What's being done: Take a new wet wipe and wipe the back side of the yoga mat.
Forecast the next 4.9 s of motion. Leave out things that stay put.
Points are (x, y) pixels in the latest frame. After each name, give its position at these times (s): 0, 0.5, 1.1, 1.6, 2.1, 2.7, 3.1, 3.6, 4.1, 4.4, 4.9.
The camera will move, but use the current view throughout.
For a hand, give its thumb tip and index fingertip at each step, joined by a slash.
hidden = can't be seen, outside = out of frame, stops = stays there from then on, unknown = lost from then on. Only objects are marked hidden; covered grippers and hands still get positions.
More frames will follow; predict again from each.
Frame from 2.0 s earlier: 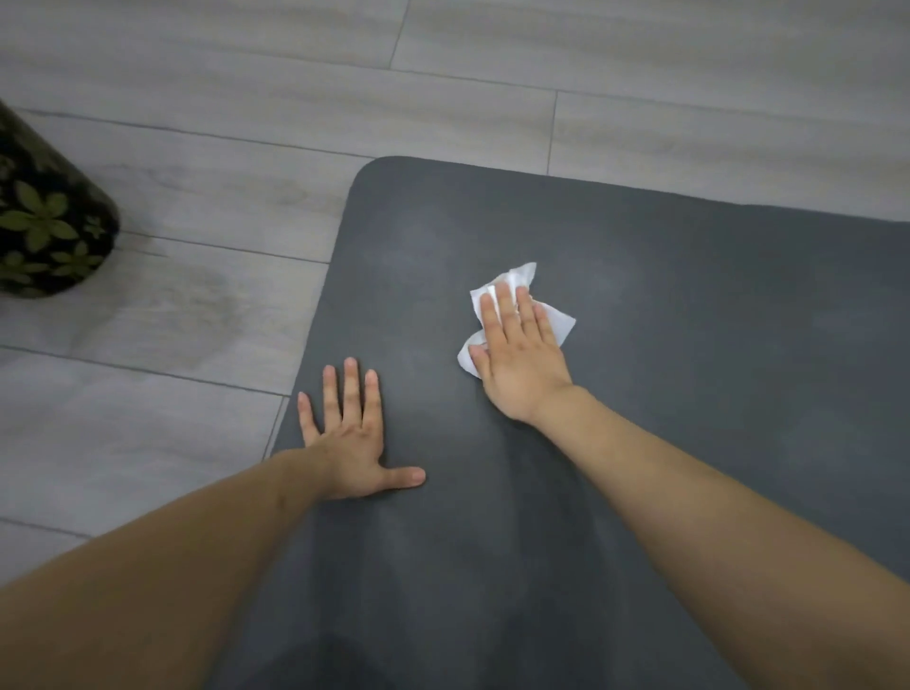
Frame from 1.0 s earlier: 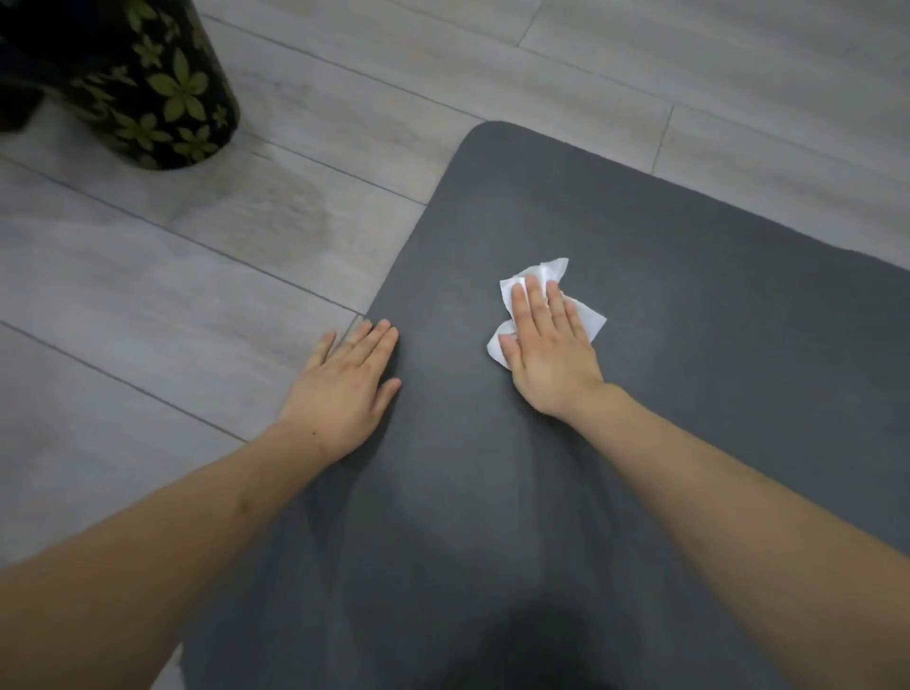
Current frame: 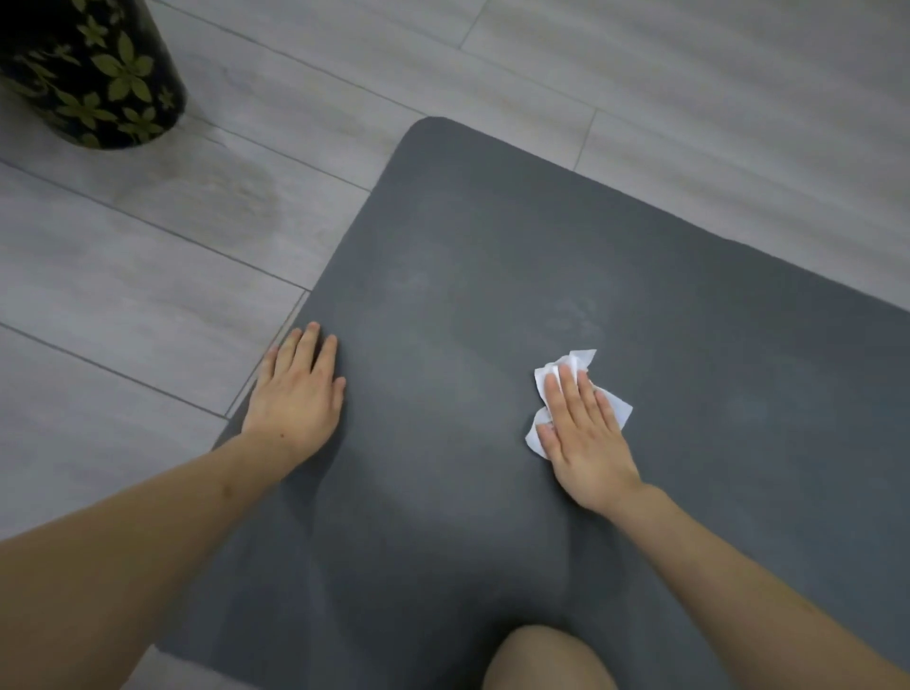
crumpled white wet wipe: (576, 403) (395, 286) (505, 399) (447, 340) (356, 375) (376, 491) (374, 493) (371, 491) (378, 434) (549, 480) (469, 403)
left hand: (339, 381)/(325, 340) (293, 389)/(295, 352) (302, 409)/(299, 365) (290, 425)/(287, 375) (262, 494)/(258, 412) (251, 507)/(255, 408) (253, 506)/(260, 408) (266, 511)/(268, 419) (266, 456)/(299, 430) (307, 435)/(333, 406) (227, 410)/(257, 378)
right hand: (552, 421)/(557, 374) (365, 310)/(373, 269) (479, 423)/(483, 372) (415, 362)/(429, 318) (329, 406)/(330, 354) (347, 529)/(350, 463) (350, 518)/(352, 459) (345, 517)/(344, 462) (341, 444)/(358, 398) (514, 471)/(538, 435) (430, 397)/(465, 365)

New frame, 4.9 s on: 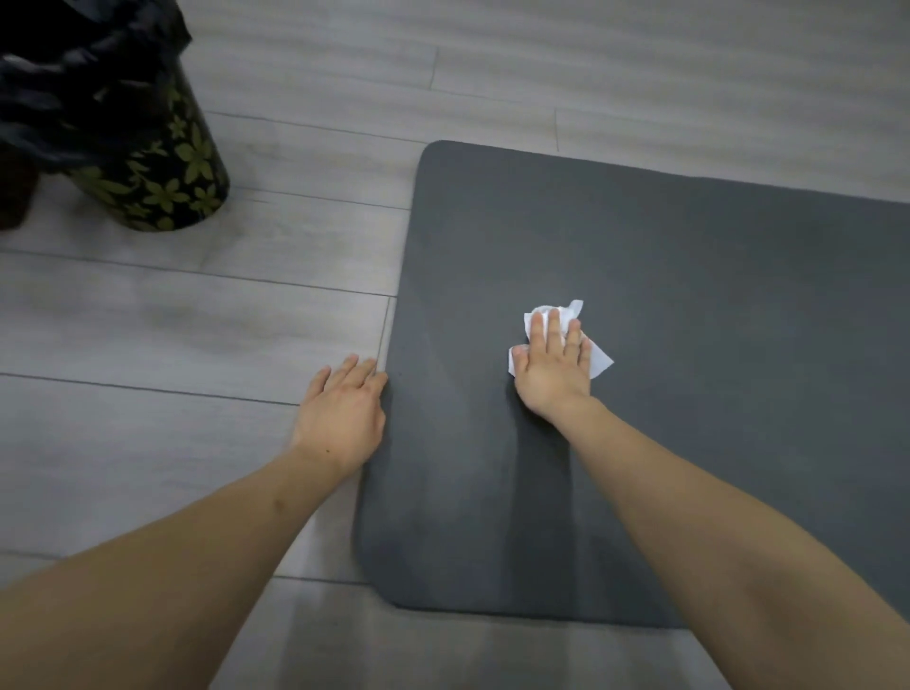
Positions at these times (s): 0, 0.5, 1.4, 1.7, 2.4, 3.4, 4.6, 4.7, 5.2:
crumpled white wet wipe: (557, 343) (401, 372) (511, 398) (720, 445) (373, 441) (523, 443) (546, 462) (474, 458) (395, 501)
left hand: (373, 397)/(382, 370) (305, 396)/(307, 359) (372, 408)/(378, 372) (483, 418)/(490, 382) (309, 413)/(311, 372) (376, 412)/(381, 379) (377, 432)/(385, 400) (350, 431)/(359, 400) (311, 424)/(322, 386)
right hand: (525, 347)/(541, 316) (385, 401)/(373, 363) (488, 412)/(488, 370) (690, 440)/(708, 410) (343, 477)/(342, 427) (486, 462)/(497, 414) (511, 484)/(518, 433) (442, 491)/(440, 439) (396, 536)/(364, 498)

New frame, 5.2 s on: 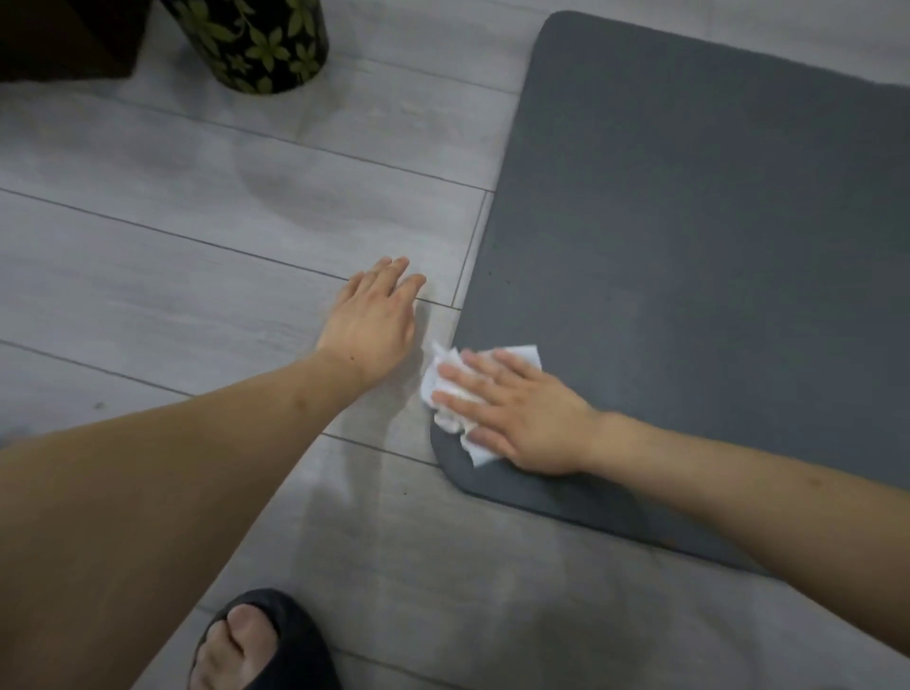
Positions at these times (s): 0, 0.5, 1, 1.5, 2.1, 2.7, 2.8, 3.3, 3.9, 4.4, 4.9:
crumpled white wet wipe: (475, 394) (509, 309) (600, 185) (604, 309) (655, 407) (696, 458) (687, 427) (658, 172) (569, 183) (549, 103) (608, 57)
left hand: (402, 305)/(415, 270) (410, 304)/(417, 268) (457, 339)/(457, 301) (487, 380)/(481, 344) (528, 367)/(518, 336) (553, 335)/(544, 305) (548, 329)/(540, 297) (550, 242)/(543, 209) (508, 205)/(513, 197) (514, 199)/(511, 186) (525, 181)/(512, 203)
right hand: (473, 427)/(445, 387) (489, 338)/(477, 296) (574, 196)/(573, 167) (593, 337)/(570, 302) (653, 437)/(616, 400) (688, 497)/(655, 449) (683, 457)/(650, 418) (637, 184)/(629, 155) (564, 202)/(535, 185) (530, 117)/(515, 100) (583, 67)/(577, 48)

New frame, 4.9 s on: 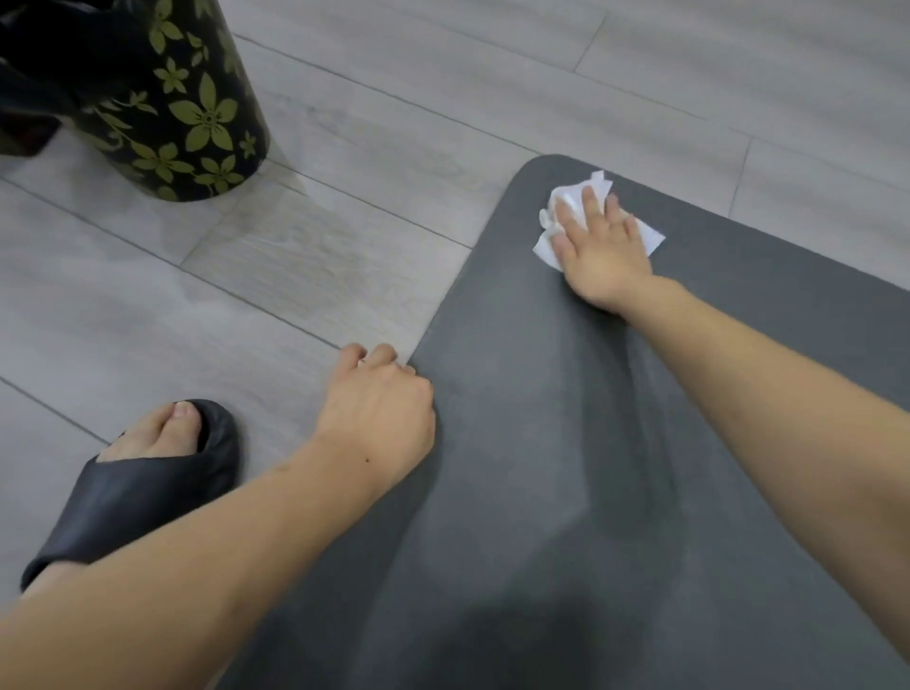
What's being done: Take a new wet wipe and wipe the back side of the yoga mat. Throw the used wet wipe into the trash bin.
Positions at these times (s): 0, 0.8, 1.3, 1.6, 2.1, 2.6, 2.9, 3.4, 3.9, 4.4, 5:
crumpled white wet wipe: (591, 225) (617, 428) (740, 262) (691, 476) (710, 472) (644, 374) outside (661, 641) (628, 681) outside outside
left hand: (423, 396)/(413, 409) (498, 405)/(505, 383) (526, 441)/(550, 385) (532, 445)/(551, 391) (542, 430)/(550, 392) (431, 607)/(438, 524) outside/(367, 622) outside (519, 662)/(537, 596) outside outside
right hand: (555, 234)/(558, 205) (600, 455)/(579, 402) (704, 271)/(699, 240) (687, 511)/(646, 459) (680, 499)/(663, 440) (601, 387)/(601, 341) outside/(430, 682) (635, 682)/(612, 605) outside outside outside

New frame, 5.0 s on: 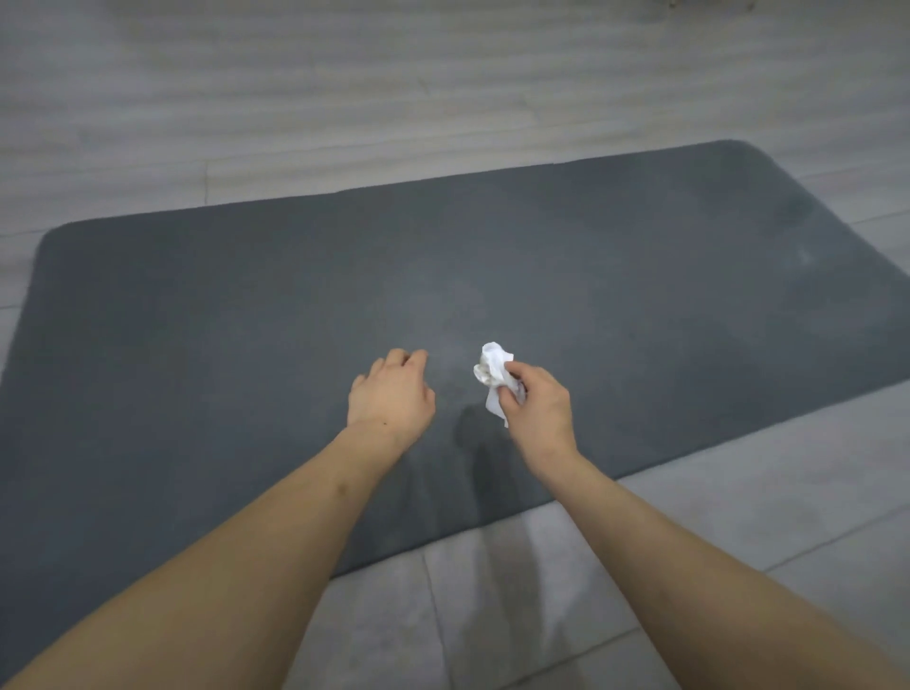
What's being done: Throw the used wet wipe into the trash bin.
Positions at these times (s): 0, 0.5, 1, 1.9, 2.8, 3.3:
crumpled white wet wipe: (496, 376) (839, 312) outside outside outside outside
left hand: (418, 382)/(420, 359) (782, 287)/(775, 260) outside outside outside outside
right hand: (507, 391)/(501, 375) (841, 334)/(836, 316) outside outside outside outside

